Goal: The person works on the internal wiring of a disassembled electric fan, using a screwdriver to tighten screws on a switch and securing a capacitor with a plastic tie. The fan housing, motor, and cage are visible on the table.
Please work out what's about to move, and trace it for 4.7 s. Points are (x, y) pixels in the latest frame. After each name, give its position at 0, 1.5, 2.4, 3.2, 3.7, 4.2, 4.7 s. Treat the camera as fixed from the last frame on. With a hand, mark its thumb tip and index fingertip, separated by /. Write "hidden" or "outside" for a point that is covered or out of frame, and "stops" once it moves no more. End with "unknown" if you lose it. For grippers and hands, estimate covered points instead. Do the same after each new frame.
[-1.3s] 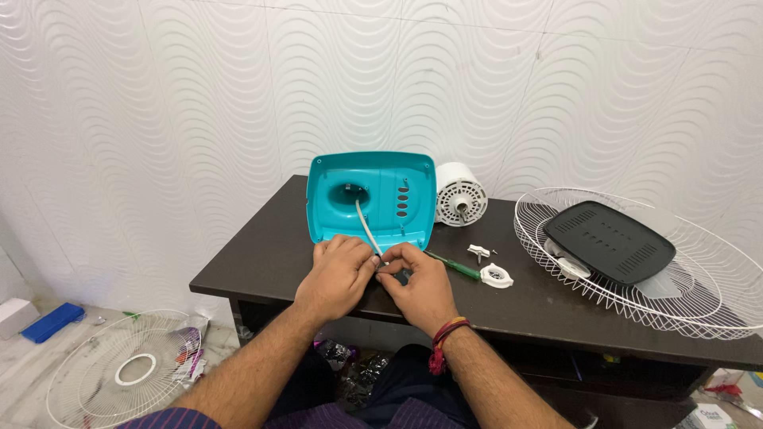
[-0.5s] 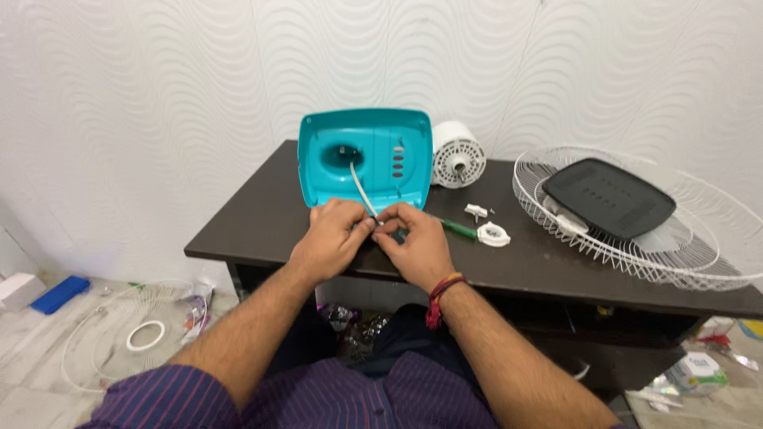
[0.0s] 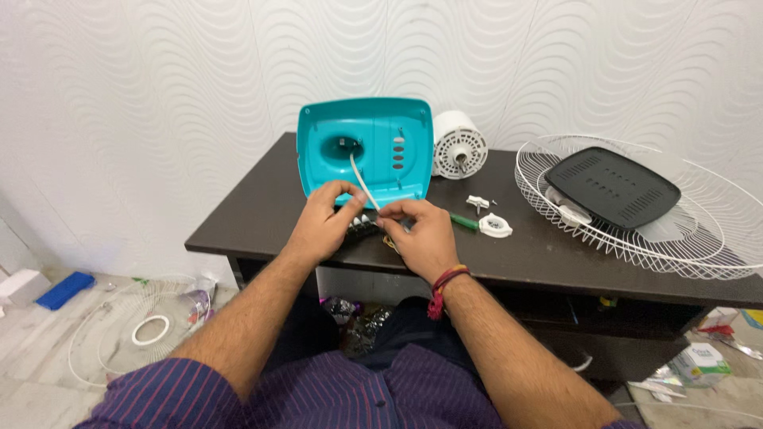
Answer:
left hand: (362, 197)/(358, 196) (371, 235)/(364, 215) (371, 235)/(368, 217) (370, 229)/(369, 225) (368, 220)/(370, 227) stops
right hand: (380, 221)/(383, 213) (385, 225)/(385, 220) (382, 226)/(382, 222) (377, 230)/(386, 224) stops

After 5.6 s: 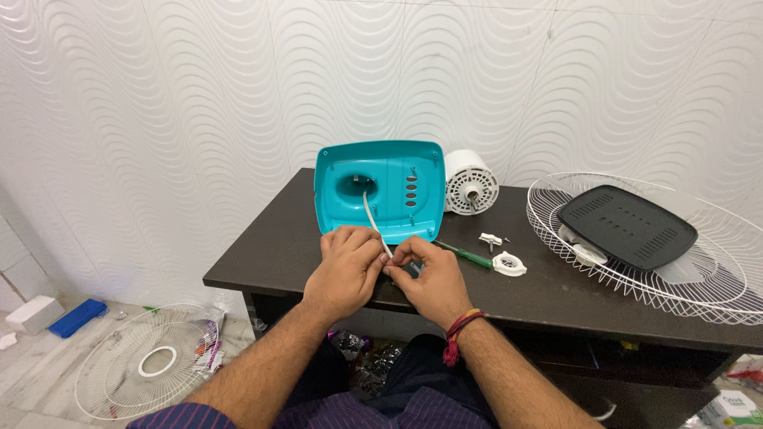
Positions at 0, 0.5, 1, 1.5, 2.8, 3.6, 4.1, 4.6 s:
left hand: (383, 257)/(384, 254) (370, 245)/(377, 247) (383, 262)/(383, 261) (359, 231)/(361, 235) (367, 275)/(371, 262) (373, 280)/(375, 266) stops

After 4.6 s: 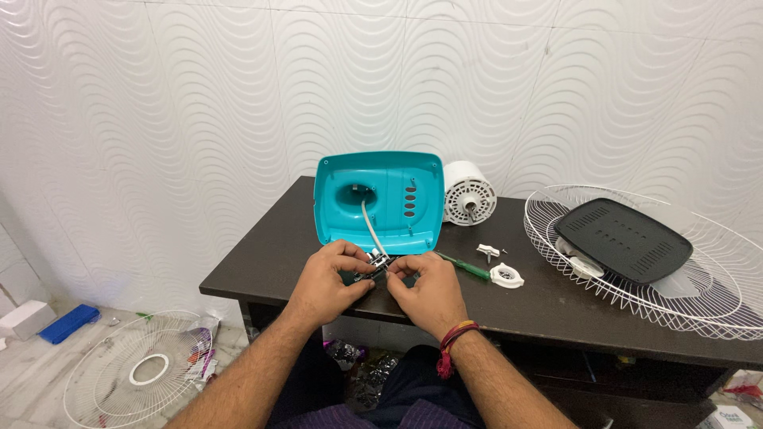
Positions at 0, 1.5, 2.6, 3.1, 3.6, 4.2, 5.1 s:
left hand: (372, 286)/(374, 272) (371, 288)/(374, 267) (370, 287)/(378, 266) (372, 287)/(380, 269) (371, 288)/(369, 255) stops

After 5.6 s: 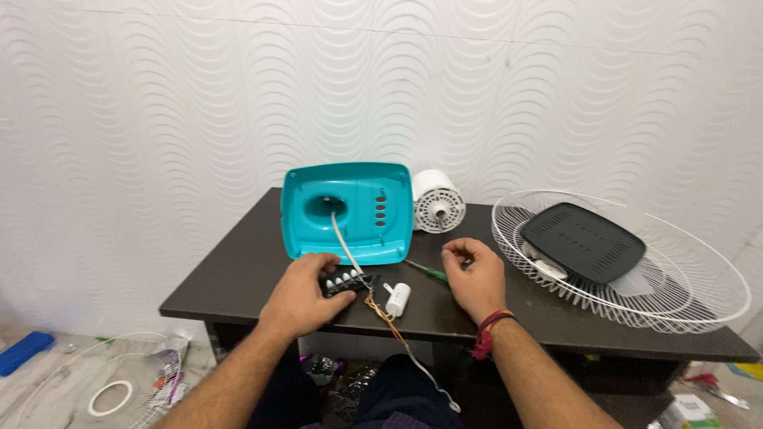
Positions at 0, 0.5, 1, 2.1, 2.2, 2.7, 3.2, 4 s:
teal fan base housing: (347, 213) (347, 213) (347, 213) (346, 216) (338, 214) (355, 212) (355, 226) (367, 230)
black push-button switch: (345, 284) (334, 268) (347, 265) (400, 250) (392, 253) (387, 253) (374, 264) (366, 266)
white cylindrical capacitor: (398, 299) (398, 299) (398, 299) (406, 301) (395, 299) (389, 299) (384, 307) (389, 317)
left hand: (351, 296)/(335, 258) (341, 282)/(329, 257) (342, 281)/(334, 251) (276, 223)/(266, 212) (266, 205)/(254, 201) (334, 247)/(328, 241) (332, 267)/(329, 247) (343, 255)/(344, 253)
right hand: (446, 252)/(447, 250) (379, 311)/(382, 279) (386, 269)/(397, 240) (386, 260)/(398, 248) (384, 267)/(396, 246) (390, 266)/(397, 244) (388, 275)/(386, 257) (383, 275)/(368, 255)

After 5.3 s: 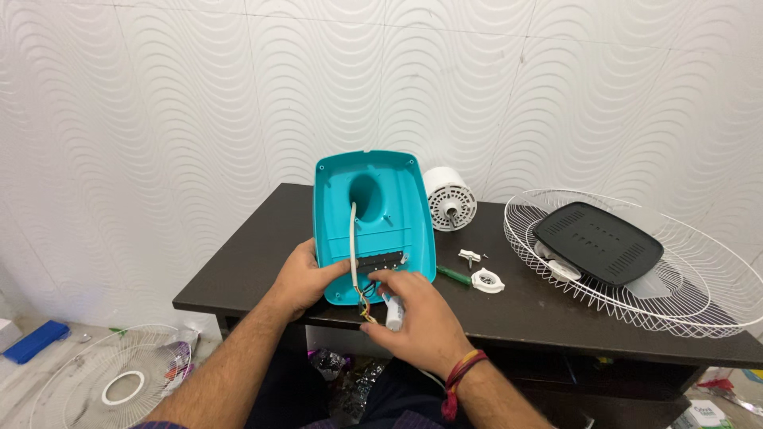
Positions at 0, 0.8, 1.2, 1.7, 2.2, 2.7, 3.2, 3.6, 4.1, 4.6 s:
teal fan base housing: (374, 226) (373, 228) (372, 229) (367, 226) (367, 216) (366, 211) (364, 221) stops
white cylindrical capacitor: (395, 313) (396, 307) (376, 319) (384, 302) (391, 307) (402, 291) (403, 298) (400, 301) (398, 304) (397, 308)
white sleeved wire cable: (353, 247) (365, 237) (361, 230) (367, 196) (383, 224) (384, 225) (383, 231) stops
left hand: (353, 261)/(347, 249) (354, 265)/(349, 250) (353, 263)/(351, 250) (350, 261)/(345, 242) (347, 251)/(327, 222) (354, 256)/(324, 233) (351, 262)/(330, 232) (354, 262)/(325, 242) stops
right hand: (366, 330)/(371, 277) (401, 271)/(399, 247) (358, 266)/(356, 257) (371, 224)/(369, 215) (376, 306)/(385, 279) (385, 303)/(386, 288) (388, 304)/(390, 288) (386, 304)/(387, 274) (398, 282)/(402, 262) (502, 254)/(491, 247)

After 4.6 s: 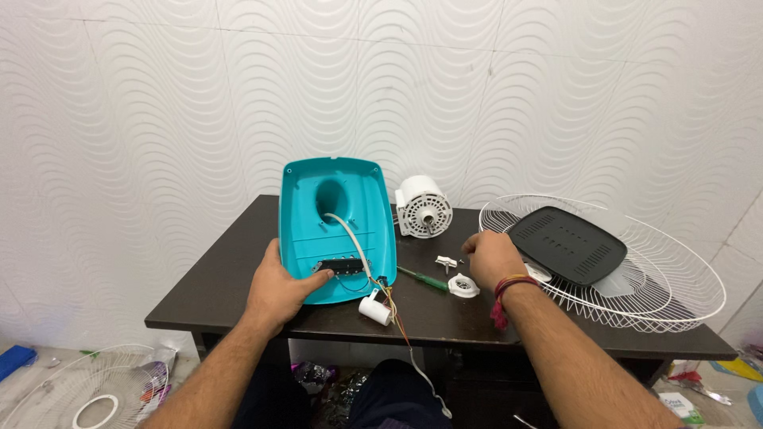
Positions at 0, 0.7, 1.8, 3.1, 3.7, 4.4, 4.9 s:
left hand: (329, 275)/(299, 248) (328, 275)/(296, 248) (330, 277)/(299, 249) (324, 275)/(307, 251) (327, 276)/(306, 250) (321, 270)/(311, 250) (325, 273)/(317, 249)
right hand: (475, 257)/(465, 251) (467, 290)/(466, 287) (472, 267)/(464, 272) (324, 270)/(332, 248) (322, 266)/(325, 240) (328, 265)/(329, 240) (330, 270)/(333, 261)

